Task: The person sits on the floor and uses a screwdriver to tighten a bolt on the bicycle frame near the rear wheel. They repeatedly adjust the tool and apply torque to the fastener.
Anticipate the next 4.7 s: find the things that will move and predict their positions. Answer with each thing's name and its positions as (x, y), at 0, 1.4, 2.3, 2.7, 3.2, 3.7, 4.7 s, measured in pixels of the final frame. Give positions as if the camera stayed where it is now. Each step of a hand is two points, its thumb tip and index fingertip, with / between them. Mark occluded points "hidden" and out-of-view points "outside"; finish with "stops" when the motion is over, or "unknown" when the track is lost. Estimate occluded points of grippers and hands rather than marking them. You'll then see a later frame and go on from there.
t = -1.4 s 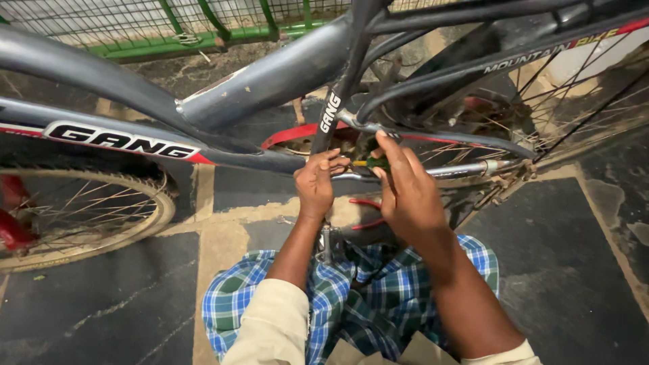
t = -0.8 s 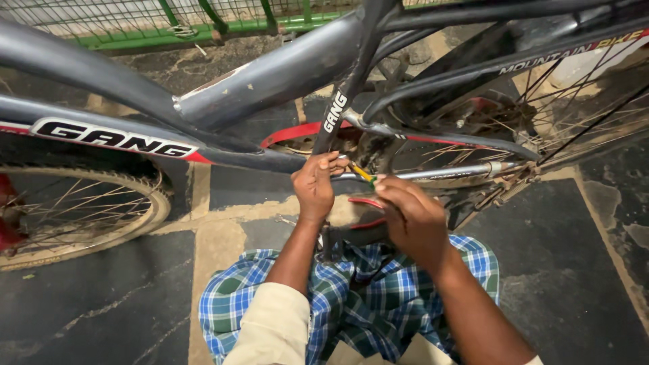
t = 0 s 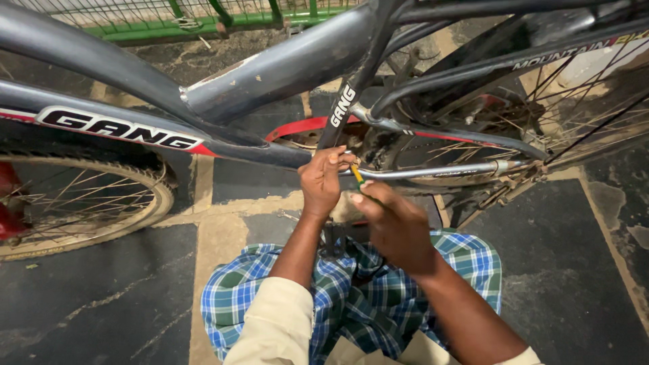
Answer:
green-handled screwdriver with yellow shaft: (362, 184) hidden (376, 154) (381, 152) (378, 153) (364, 172) (361, 168)
left hand: (333, 153)/(343, 148) (341, 152)/(346, 142) (335, 156)/(342, 145) (334, 155)/(340, 144) (346, 157)/(348, 146) (350, 170)/(356, 152) (349, 166)/(353, 152)
right hand: (368, 205)/(357, 197) (362, 181)/(350, 162) (386, 158)/(384, 137) (390, 157)/(391, 135) (371, 157)/(382, 129) (377, 188)/(348, 169) (364, 171)/(357, 148)

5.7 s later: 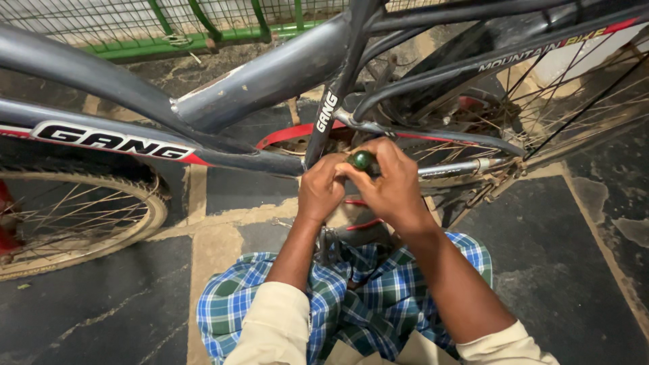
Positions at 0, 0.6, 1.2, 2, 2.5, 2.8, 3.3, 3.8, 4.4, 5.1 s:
green-handled screwdriver with yellow shaft: (361, 161) (361, 160) (358, 152) (351, 164) (383, 180) (453, 189) (562, 190) (533, 204) (538, 196) (530, 212)
left hand: (338, 171)/(343, 155) (337, 175)/(346, 152) (319, 159)/(325, 149) (338, 171)/(344, 157) (355, 177)/(359, 165) (403, 182)/(413, 169) (473, 174)/(482, 162) (480, 175)/(486, 163) (474, 185)/(477, 172) (479, 186)/(477, 174)
right hand: (346, 166)/(358, 146) (342, 167)/(362, 149) (370, 155)/(361, 134) (345, 175)/(345, 146) (376, 187)/(401, 173) (454, 196)/(477, 183) (581, 188)/(617, 203) (543, 229)/(541, 208) (571, 222)/(546, 199) (562, 241)/(539, 215)

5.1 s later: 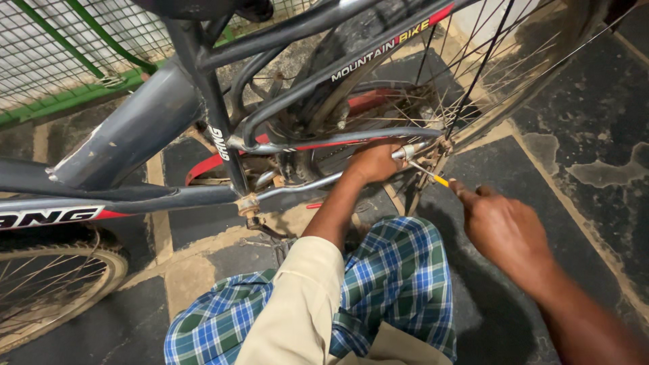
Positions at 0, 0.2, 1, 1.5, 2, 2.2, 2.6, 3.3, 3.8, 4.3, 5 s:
green-handled screwdriver with yellow shaft: (447, 184) (448, 184) (445, 187) (449, 188) (447, 188) (444, 190) (447, 190) (447, 193) (457, 201) (459, 197) (433, 184)
left hand: (407, 166)/(405, 154) (406, 166)/(405, 154) (409, 166)/(407, 151) (407, 165)/(404, 149) (408, 164)/(406, 148) (408, 165)/(406, 147) (410, 167)/(406, 146) (408, 165)/(403, 147) (408, 163)/(402, 153) (400, 163)/(397, 148) (383, 155)/(384, 143)
right hand: (478, 205)/(457, 184) (473, 205)/(457, 184) (465, 204)/(456, 189) (471, 209)/(459, 190) (471, 211)/(456, 192) (466, 210)/(454, 192) (468, 210)/(456, 193) (486, 229)/(457, 193) (479, 232)/(460, 207) (507, 234)/(459, 195) (459, 212)/(440, 184)

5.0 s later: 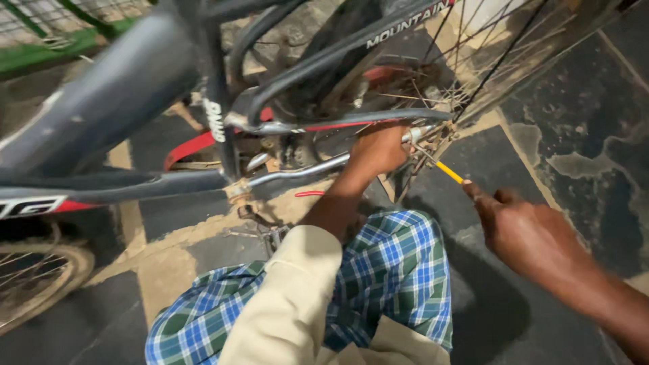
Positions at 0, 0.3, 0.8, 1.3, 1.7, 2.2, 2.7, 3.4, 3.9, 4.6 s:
green-handled screwdriver with yellow shaft: (462, 181) (457, 177) (364, 188) (299, 170) (303, 167) (270, 154) (279, 157) (285, 157) (291, 158) (301, 166)
bicycle rear wheel: (434, 83) (434, 83) (434, 83) (434, 83) (434, 83) (441, 90) (447, 90) (448, 87) (442, 86) (442, 87)
left hand: (408, 148)/(409, 136) (400, 158)/(408, 131) (332, 177)/(335, 163) (293, 173)/(290, 160) (289, 171)/(289, 159) (283, 160)/(281, 151) (281, 168)/(286, 153) (281, 167)/(284, 152) (283, 166)/(285, 156) (290, 172)/(290, 160)
right hand: (488, 212)/(469, 182) (475, 198)/(473, 182) (372, 206)/(378, 187) (297, 184)/(289, 158) (320, 174)/(325, 150) (344, 151)/(362, 116) (348, 194)/(354, 173) (351, 202)/(358, 171) (327, 176)/(344, 147) (329, 154)/(336, 154)

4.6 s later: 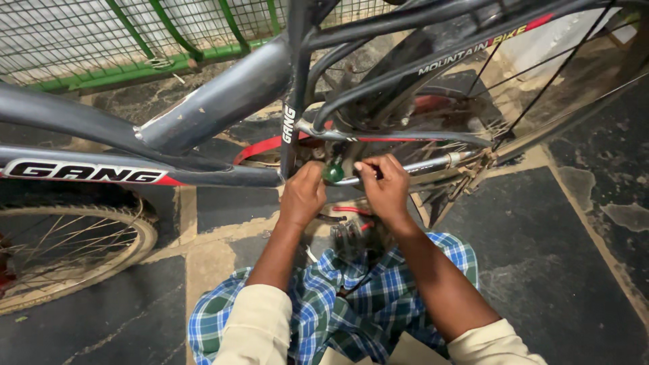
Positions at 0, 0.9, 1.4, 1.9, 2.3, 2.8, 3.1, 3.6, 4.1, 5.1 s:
green-handled screwdriver with yellow shaft: (332, 172) (323, 173) (355, 191) (400, 162) (348, 196) (348, 176) (354, 185) (382, 188) (394, 196) (410, 163)
bicycle rear wheel: (472, 107) (473, 110) (477, 108) (479, 108) (485, 106) (487, 106) (490, 107) (490, 107) (487, 110) (497, 106)
left hand: (319, 178)/(321, 166) (316, 177)/(321, 167) (343, 172)/(343, 162) (363, 160)/(367, 148) (342, 177)/(339, 171) (335, 170)/(339, 160) (343, 175)/(346, 166) (360, 186)/(365, 173) (380, 184)/(386, 176) (389, 169)/(389, 165)
right hand: (360, 163)/(366, 164) (410, 124)/(422, 119) (407, 122)/(415, 124) (405, 121)/(415, 126) (400, 150)/(412, 142) (415, 114)/(421, 109) (418, 115)/(420, 107) (412, 135)/(417, 119) (400, 129)/(420, 135) (402, 136)/(403, 129)

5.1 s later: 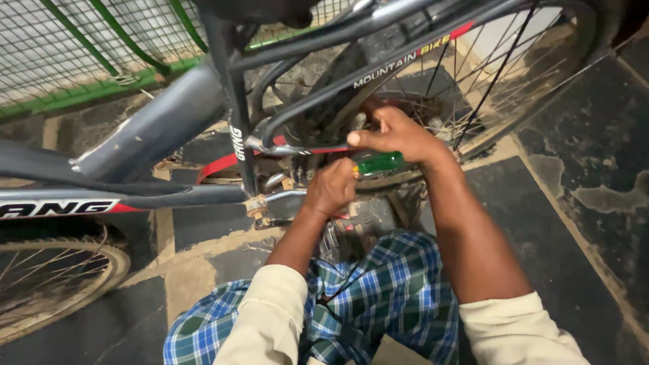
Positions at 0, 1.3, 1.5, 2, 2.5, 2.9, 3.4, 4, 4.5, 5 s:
green-handled screwdriver with yellow shaft: (370, 165) (366, 177) (368, 180) (365, 180) (364, 181) (358, 183) (266, 215) (301, 204) (312, 218) (305, 221)
left hand: (351, 173)/(351, 170) (361, 171)/(350, 176) (358, 175)/(349, 175) (357, 175)/(351, 173) (359, 174)/(349, 177) (355, 177)/(358, 166) (296, 188)/(301, 173) (333, 183)/(315, 179) (334, 192)/(315, 189) (321, 184)/(311, 193)
right hand: (353, 142)/(356, 134) (347, 137)/(342, 108) (346, 139)/(346, 109) (348, 142)/(347, 108) (346, 140)/(349, 115) (347, 143)/(350, 119) (349, 138)/(349, 113) (347, 140)/(350, 116) (349, 146)/(349, 105) (343, 135)/(352, 111)

